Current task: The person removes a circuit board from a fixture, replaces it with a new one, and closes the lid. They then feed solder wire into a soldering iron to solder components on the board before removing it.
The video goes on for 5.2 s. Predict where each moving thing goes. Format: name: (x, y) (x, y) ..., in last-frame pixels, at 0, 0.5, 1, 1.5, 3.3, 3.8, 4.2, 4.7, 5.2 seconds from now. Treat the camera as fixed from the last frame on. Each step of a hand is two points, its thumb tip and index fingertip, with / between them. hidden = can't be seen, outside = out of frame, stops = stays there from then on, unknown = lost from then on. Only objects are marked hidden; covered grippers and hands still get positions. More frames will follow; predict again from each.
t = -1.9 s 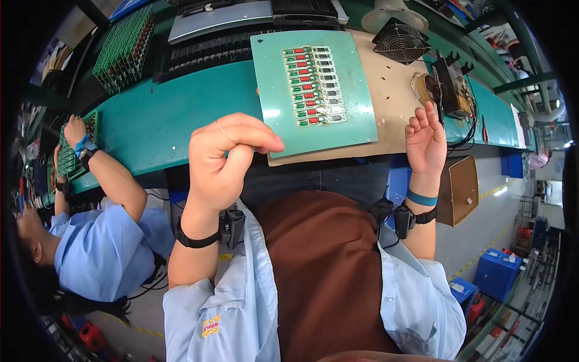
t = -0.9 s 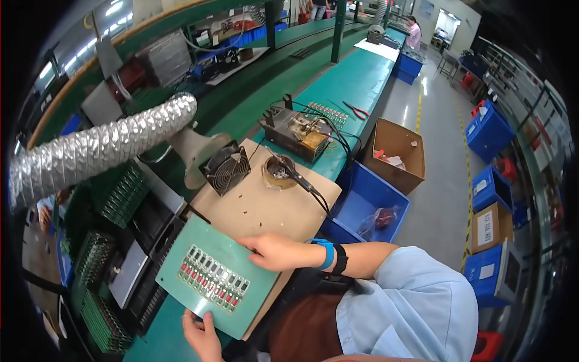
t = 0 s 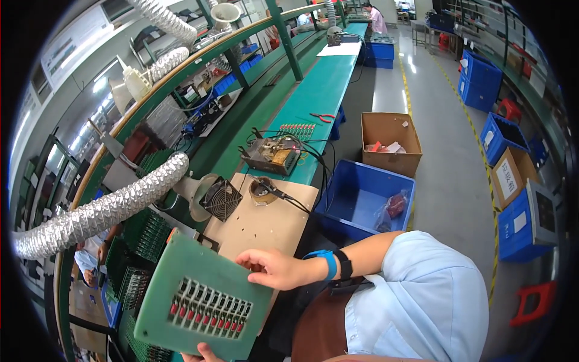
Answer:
green fixture with orange hinged lid: (206, 299) (201, 301) (223, 295) (226, 290) (221, 291) (218, 293) (212, 293) (213, 293) (219, 293)
green circuit board panel: (210, 308) (208, 310) hidden hidden hidden (212, 288) (218, 288) (212, 289) (204, 287)
thin solder wire: hidden hidden (214, 342) hidden hidden (162, 325) stops
left hand: (200, 338)/(183, 331) (201, 340)/(185, 341) (249, 322)/(236, 307) (221, 331)/(214, 326) (240, 331)/(220, 324) (178, 311)/(172, 307) stops
right hand: (249, 279)/(233, 262) (241, 288)/(224, 270) (249, 277)/(237, 273) (250, 264)/(235, 260) (263, 273)/(246, 266) (237, 278)/(214, 267) (243, 293)/(222, 293) (234, 292)/(219, 293) (222, 281)/(209, 281)

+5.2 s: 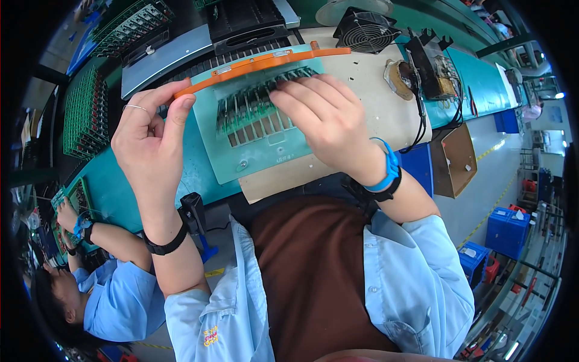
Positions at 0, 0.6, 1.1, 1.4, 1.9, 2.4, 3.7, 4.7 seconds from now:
green circuit board panel: (267, 100) (343, 180) (278, 96) (280, 91) outside outside outside outside
thin solder wire: (137, 108) (198, 160) (204, 155) (173, 139) outside hidden hidden hidden
left hand: (188, 96)/(180, 84) (226, 163)/(225, 147) (248, 160)/(242, 146) (232, 130)/(228, 123) outside outside outside (58, 142)/(54, 149)
right hand: (296, 113)/(280, 96) (380, 160)/(376, 153) (340, 112)/(323, 99) (327, 113)/(311, 97) (350, 123)/(344, 115) (350, 130)/(347, 122) (347, 130)/(343, 123) (354, 127)/(347, 127)

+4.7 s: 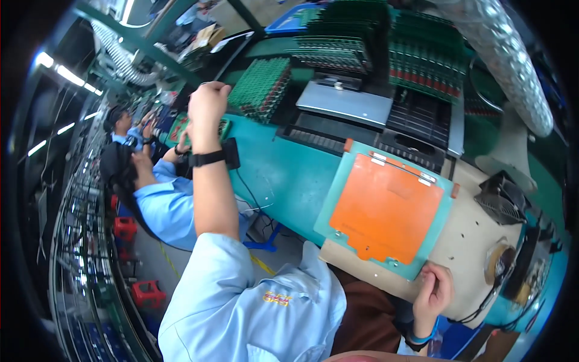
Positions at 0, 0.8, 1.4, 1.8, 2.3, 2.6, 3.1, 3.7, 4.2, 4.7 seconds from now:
green fixture with orange hinged lid: (386, 208) (386, 208) (386, 208) (386, 208) (386, 208) (386, 208) (387, 206) (379, 221) (371, 212) (366, 208)
green circuit board panel: hidden hidden (213, 68) (296, 105) (383, 242) (431, 246) (468, 265) (476, 274) (414, 237) (394, 209)
thin solder wire: hidden hidden hidden hidden (258, 282) (311, 226) (338, 248) (299, 161) (320, 110) (313, 124)
left hand: (225, 87)/(218, 87) (224, 96)/(220, 97) (191, 85)/(189, 85) (226, 139)/(219, 141) (313, 256)/(320, 268) (338, 244)/(346, 240) (348, 252)/(356, 257) (373, 180)/(377, 176) (350, 124)/(375, 113) (337, 122)/(366, 112)
right hand: (431, 273)/(427, 268) (430, 270)/(427, 266) (430, 268)/(427, 263) (430, 270)/(427, 265) (424, 301)/(408, 291) (442, 297)/(433, 291) (464, 317)/(460, 306) (470, 325)/(470, 312) (439, 278)/(429, 275) (420, 243)/(411, 251)

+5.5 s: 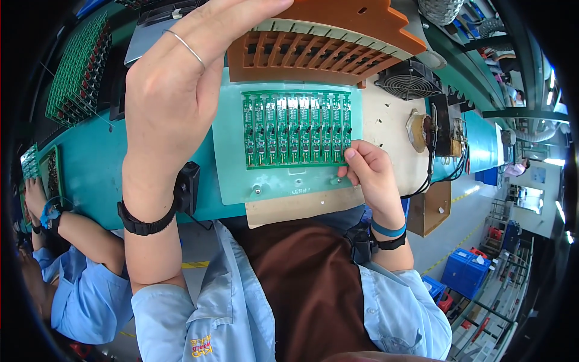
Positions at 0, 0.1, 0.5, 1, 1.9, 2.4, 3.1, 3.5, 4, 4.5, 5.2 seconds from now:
green fixture with orange hinged lid: (288, 138) (287, 139) (291, 139) (296, 138) (306, 138) (303, 136) (301, 138) (297, 138) (294, 140) stops
thin solder wire: (185, 47) (184, 46) (185, 45) (179, 51) (156, 61) (159, 59) (178, 63) (173, 62) (178, 65) (181, 64) (183, 66)
left hand: (229, 16)/outside (233, 25)/outside (230, 21)/outside (235, 26)/(270, 1) (221, 42)/(249, 8) (224, 42)/(250, 12) (254, 52)/(292, 23) (250, 55)/(289, 28) (256, 55)/(293, 27) (254, 60)/(287, 29) (236, 66)/(260, 40)
right hand: (346, 148)/(341, 160) (345, 148)/(340, 159) (342, 149)/(343, 154) (338, 147)/(347, 154) (339, 131)/(341, 127) (335, 130)/(335, 125) (324, 130)/(322, 127) (316, 131)/(314, 128) (307, 132)/(307, 128) (303, 131)/(303, 128) (288, 133)/(287, 129)

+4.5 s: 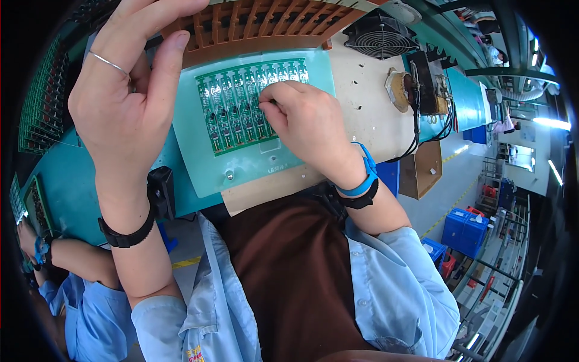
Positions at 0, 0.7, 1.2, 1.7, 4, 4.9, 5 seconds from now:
green fixture with orange hinged lid: (252, 114) (247, 118) (237, 122) (230, 127) (279, 109) (255, 104) (257, 104)
thin solder wire: (109, 62) (115, 64) (122, 53) (138, 47) (92, 178) (182, 171) (186, 169)
left hand: (186, 34)/outside (170, 48)/(190, 13) (174, 38)/(192, 14) (176, 36)/(195, 9) (171, 115)/(184, 85) (222, 177)/(233, 155) (226, 174)/(237, 151)
right hand: (270, 104)/(269, 101) (253, 109)/(252, 105) (243, 112)/(241, 107) (233, 113)/(230, 110) (366, 94)/(346, 84) (314, 134)/(321, 117) (314, 141)/(319, 124)

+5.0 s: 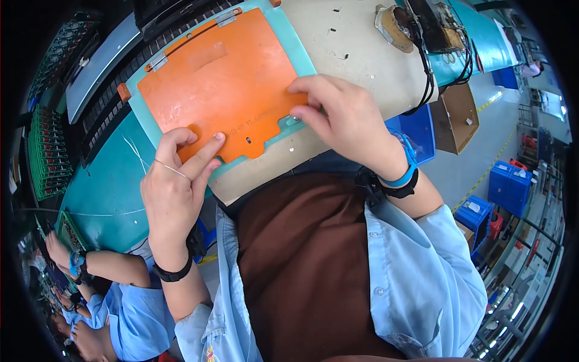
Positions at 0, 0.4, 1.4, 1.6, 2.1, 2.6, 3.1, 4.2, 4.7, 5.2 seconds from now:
green fixture with orange hinged lid: (222, 86) (221, 86) (222, 80) (229, 79) (218, 86) (206, 87) (290, 146) (242, 84) (234, 84) (234, 84)
green circuit board panel: hidden hidden hidden hidden hidden hidden (257, 151) (242, 84) (236, 85) (236, 85)
thin solder wire: (172, 169) (173, 164) hidden hidden hidden hidden hidden (174, 136) (178, 182) (267, 170)
left hand: (213, 163)/(217, 139) (214, 159)/(218, 136) (173, 179)/(173, 163) (180, 175)/(180, 160) (167, 164)/(142, 137) (160, 149)/(126, 127) (241, 227)/(274, 221) (200, 144)/(185, 120) (221, 177)/(191, 135) (279, 191)/(265, 160)
right hand: (300, 105)/(298, 86) (291, 119)/(272, 93) (207, 180)/(176, 156) (207, 175)/(181, 148) (275, 96)/(278, 55) (274, 94)/(286, 47) (415, 150)/(287, 95) (325, 79)/(301, 41) (303, 92)/(284, 56) (297, 191)/(300, 183)

